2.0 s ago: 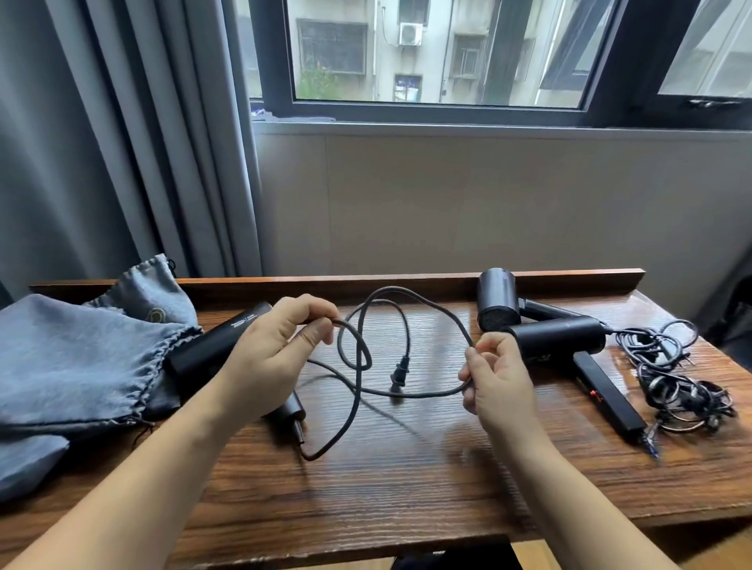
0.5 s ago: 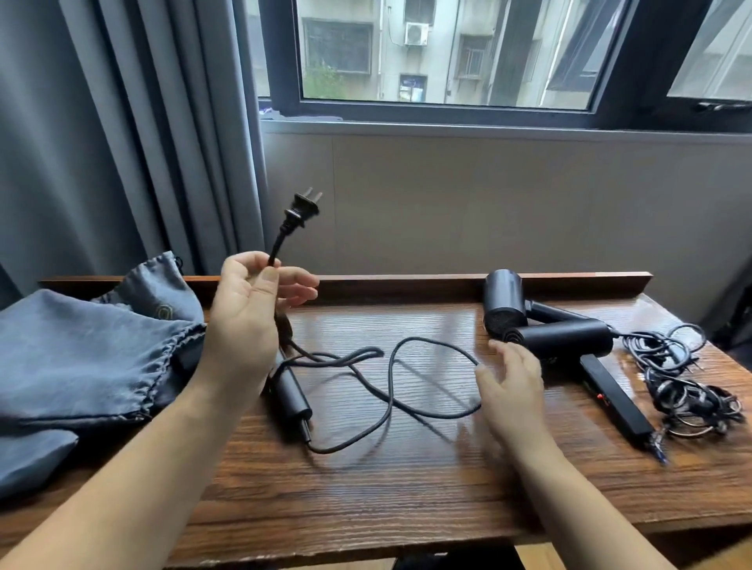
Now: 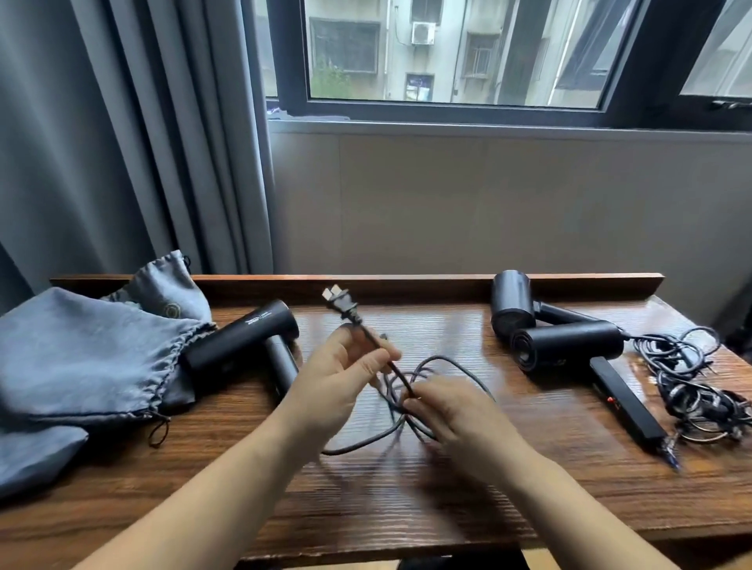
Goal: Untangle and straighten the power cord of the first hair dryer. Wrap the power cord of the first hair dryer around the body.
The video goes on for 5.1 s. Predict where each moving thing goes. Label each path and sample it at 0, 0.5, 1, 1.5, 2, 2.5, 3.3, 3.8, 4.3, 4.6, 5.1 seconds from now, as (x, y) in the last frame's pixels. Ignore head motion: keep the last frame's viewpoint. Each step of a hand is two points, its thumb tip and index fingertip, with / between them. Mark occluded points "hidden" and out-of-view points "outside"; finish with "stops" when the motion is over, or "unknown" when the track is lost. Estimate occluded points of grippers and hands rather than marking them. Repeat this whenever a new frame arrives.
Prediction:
black folding hair dryer: (244, 337) (246, 339) (286, 361) (306, 349) (264, 351) (282, 356) (308, 393) stops
black power cord with two-prong plug: (405, 397) (444, 390) (452, 361) (456, 367) (490, 349) (456, 350) (406, 305) (401, 326) (407, 265) (395, 272) (396, 291)
left hand: (382, 350)/(385, 347) (276, 395)/(325, 376) (361, 413)/(376, 373) (309, 369)/(287, 327) (265, 384)/(257, 354) (305, 375)/(279, 317) (329, 275)/(345, 268) (316, 268)/(332, 260) (328, 273)/(343, 264) (293, 233)/(303, 224) (279, 233)/(291, 228)
right hand: (404, 398)/(410, 409) (488, 351)/(491, 344) (384, 424)/(393, 378) (398, 432)/(390, 387) (550, 270)/(550, 230) (486, 264)/(479, 221) (525, 263)/(513, 220) (535, 279)/(515, 271) (394, 375)/(390, 338) (436, 373)/(428, 376) (432, 349)/(421, 341)

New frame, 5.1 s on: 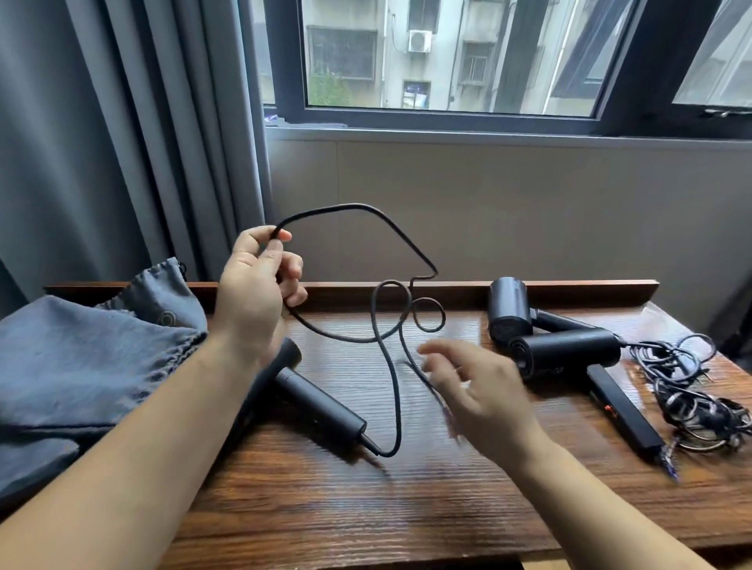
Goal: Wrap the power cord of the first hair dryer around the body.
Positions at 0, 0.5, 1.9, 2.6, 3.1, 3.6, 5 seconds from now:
black folding hair dryer: (282, 374) (282, 374) (282, 374) (282, 374) (282, 374) (204, 373) (324, 359)
black power cord with two-prong plug: (394, 300) (381, 322) (414, 304) (406, 298) (433, 290) (491, 353) (491, 353)
left hand: (276, 241)/(288, 237) (281, 312)/(287, 283) (346, 314)/(353, 321) (355, 333)/(363, 337) (391, 370)/(392, 350) (317, 350)/(316, 351) (333, 327)/(316, 314)
right hand: (429, 358)/(418, 350) (388, 420)/(378, 422) (446, 369)/(447, 378) (464, 331)/(470, 333) (500, 361)/(514, 296) (367, 421)/(365, 386) (371, 346)/(361, 370)

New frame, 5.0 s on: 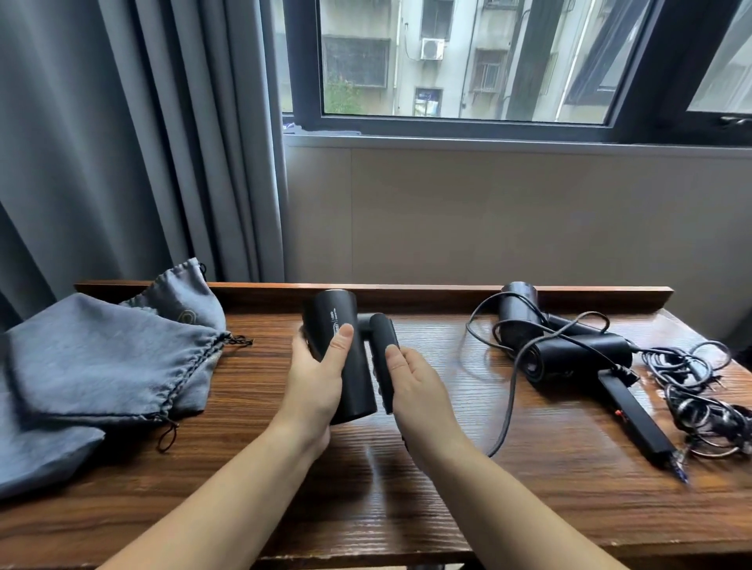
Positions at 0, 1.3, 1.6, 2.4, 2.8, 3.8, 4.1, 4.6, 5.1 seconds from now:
black folding hair dryer: (343, 353) (372, 373) (348, 363) (337, 326) (343, 372) (311, 323) (332, 367) (327, 355) (321, 313)
black power cord with two-prong plug: (519, 350) (519, 350) (519, 350) (490, 367) (408, 340) (428, 360) (410, 323) (443, 319) (438, 373)
left hand: (349, 325)/(332, 313) (360, 351)/(366, 328) (349, 342)/(357, 334) (350, 317)/(323, 288) (350, 389)/(358, 327) (323, 316)/(300, 282) (339, 373)/(345, 317) (324, 343)/(351, 326) (335, 310)/(306, 275)
right hand: (385, 344)/(374, 368) (406, 344)/(400, 357) (438, 331)/(422, 328) (396, 412)/(393, 411) (406, 351)/(412, 348) (377, 411)/(377, 413) (404, 347)/(397, 350) (417, 350)/(410, 357) (382, 410)/(370, 402)

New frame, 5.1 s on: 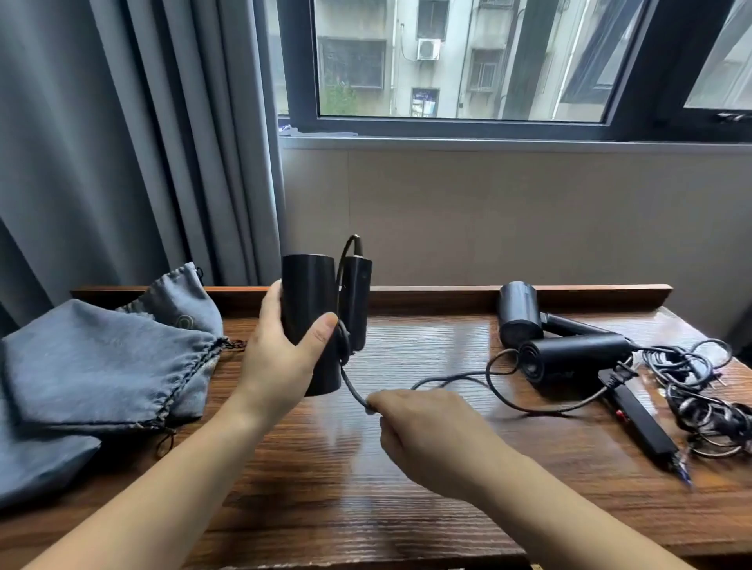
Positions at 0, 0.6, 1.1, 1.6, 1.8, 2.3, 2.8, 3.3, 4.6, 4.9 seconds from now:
black folding hair dryer: (317, 317) (339, 393) (315, 338) (292, 314) (326, 337) (338, 399) (332, 332) (310, 318) (315, 342) (283, 314)
black power cord with two-prong plug: (435, 381) (452, 363) (406, 339) (373, 405) (394, 380) (417, 366) (420, 421) (377, 400) (410, 357) (372, 388)
left hand: (332, 314)/(302, 279) (350, 398)/(371, 342) (305, 324)/(346, 323) (312, 303)/(277, 279) (341, 351)/(318, 284) (346, 407)/(371, 350) (320, 310)/(362, 316) (330, 310)/(290, 278) (297, 315)/(348, 323) (274, 287)/(280, 279)
right hand: (381, 414)/(369, 406) (417, 363)/(419, 348) (425, 346)/(422, 345) (378, 413)/(372, 416) (397, 382)/(394, 381) (415, 371)/(440, 356) (402, 351)/(412, 375) (382, 395)/(387, 406) (427, 360)/(436, 363) (386, 425)/(402, 429)

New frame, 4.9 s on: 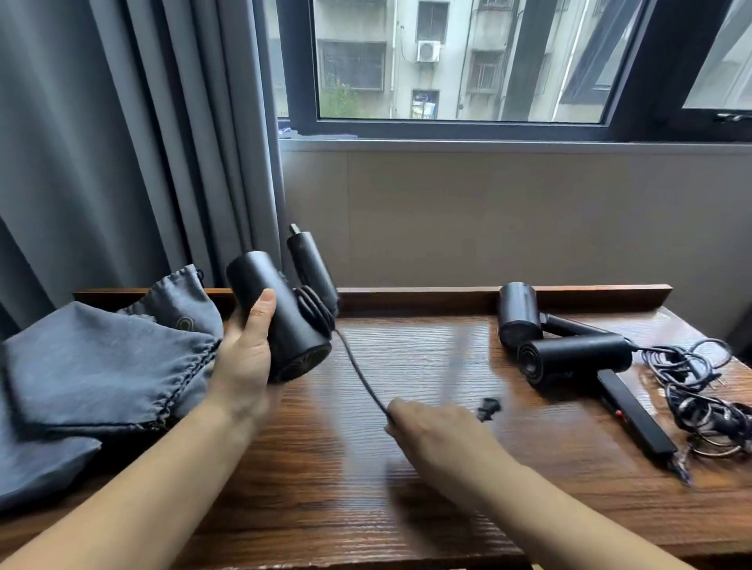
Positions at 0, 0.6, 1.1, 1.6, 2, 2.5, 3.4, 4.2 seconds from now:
black folding hair dryer: (282, 315) (339, 399) (327, 385) (312, 331) (347, 323) (365, 348) (374, 357) (371, 322)
black power cord with two-prong plug: (370, 388) (406, 358) (342, 418) (352, 341) (377, 358) (406, 356) (394, 332) (384, 298)
left hand: (273, 289)/(280, 281) (349, 406)/(362, 342) (320, 374)/(354, 352) (308, 314)/(306, 299) (366, 352)/(313, 285) (370, 365)/(321, 308) (358, 374)/(352, 339) (355, 357)/(351, 318)
right hand: (386, 425)/(402, 429) (414, 346)/(423, 344) (423, 347)/(413, 349) (381, 400)/(380, 394) (371, 370)/(372, 361) (354, 406)/(400, 329) (400, 400)/(401, 332) (415, 345)/(404, 287)

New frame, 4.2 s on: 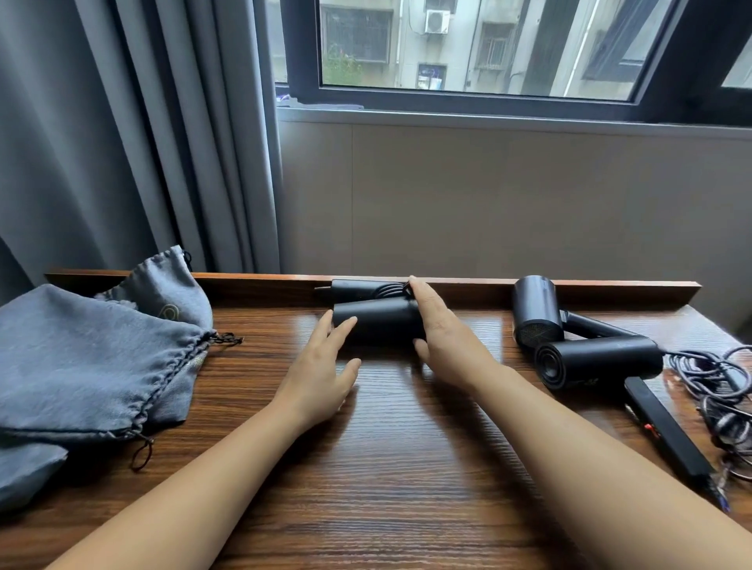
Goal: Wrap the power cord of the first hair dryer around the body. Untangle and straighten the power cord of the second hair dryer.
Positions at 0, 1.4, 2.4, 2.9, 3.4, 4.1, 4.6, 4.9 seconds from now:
black hair dryer with red switch: (604, 365) (491, 404) (245, 378) (217, 398) stops
tangled black power cord: (731, 433) (731, 433) (474, 437) (486, 415) (467, 388) (464, 389) (452, 405) (454, 399)
left hand: (358, 356)/(354, 312) (441, 423)/(436, 385) (266, 435)/(256, 393) (480, 455)/(472, 394) (467, 424)/(444, 363) (461, 397)/(451, 365) (418, 372)/(429, 363) (422, 369)/(429, 354)
right hand: (423, 343)/(414, 279) (473, 462)/(502, 385) (486, 479)/(492, 391) (470, 445)/(489, 381) (513, 403)/(516, 381) (480, 396)/(491, 351) (496, 393)/(479, 375) (475, 394)/(466, 376)

